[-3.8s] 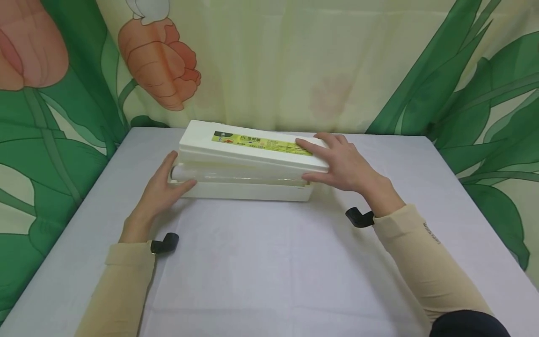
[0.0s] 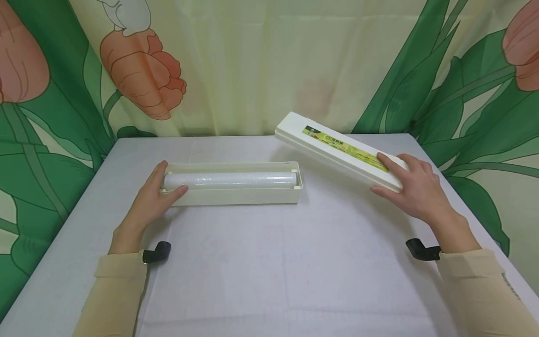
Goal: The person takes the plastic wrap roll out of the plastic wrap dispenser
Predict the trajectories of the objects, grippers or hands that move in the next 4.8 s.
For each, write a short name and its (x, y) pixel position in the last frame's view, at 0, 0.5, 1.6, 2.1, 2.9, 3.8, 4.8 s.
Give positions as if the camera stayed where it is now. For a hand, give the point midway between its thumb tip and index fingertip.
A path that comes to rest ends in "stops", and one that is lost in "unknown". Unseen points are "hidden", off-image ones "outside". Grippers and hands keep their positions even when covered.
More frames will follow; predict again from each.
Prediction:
white dispenser lid with yellow-green label: (343, 151) (351, 155) (365, 167) (371, 170) (381, 176) (372, 181) (367, 184)
right hand: (380, 172) (385, 176) (398, 185) (404, 187) (413, 192) (407, 206) (396, 216)

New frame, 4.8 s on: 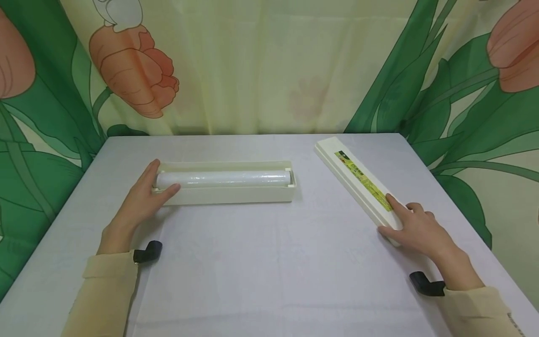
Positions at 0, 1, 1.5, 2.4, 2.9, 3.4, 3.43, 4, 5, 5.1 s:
right hand: (388, 213) (378, 188) (354, 179) (327, 172) (313, 168) (298, 168) (297, 168) (282, 171) (269, 177) (269, 178)

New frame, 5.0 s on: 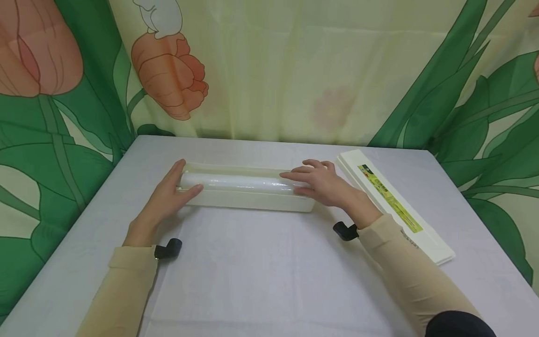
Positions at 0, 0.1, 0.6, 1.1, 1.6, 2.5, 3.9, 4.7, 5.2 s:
plastic wrap roll: (246, 184) (246, 184) (246, 184) (246, 180) (245, 178) (245, 178) (250, 172) (268, 158) (281, 158)
right hand: (292, 184) (291, 186) (289, 188) (289, 180) (287, 176) (281, 180) (293, 176) (311, 171) (321, 172)

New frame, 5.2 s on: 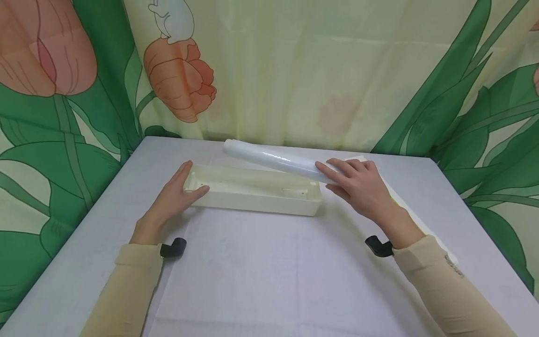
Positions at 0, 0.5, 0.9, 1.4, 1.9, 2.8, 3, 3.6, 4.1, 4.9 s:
plastic wrap roll: (288, 162) (301, 163) (311, 163) (325, 163) (338, 167) (356, 177) (359, 179) (368, 186) (372, 189) (362, 197)
right hand: (327, 176) (338, 179) (349, 181) (362, 182) (374, 185) (389, 197) (394, 200) (402, 205) (405, 208) (395, 223)

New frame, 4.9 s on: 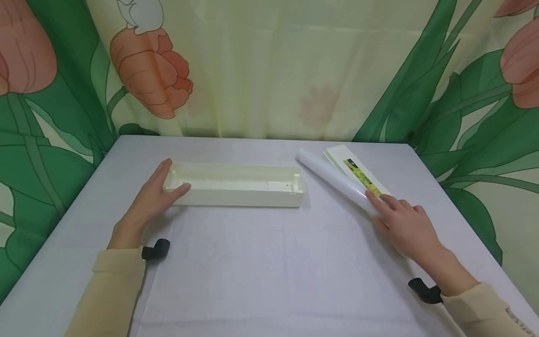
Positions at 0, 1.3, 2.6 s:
plastic wrap roll: (344, 186) (335, 192) (335, 194)
right hand: (375, 209) (360, 223) (361, 210)

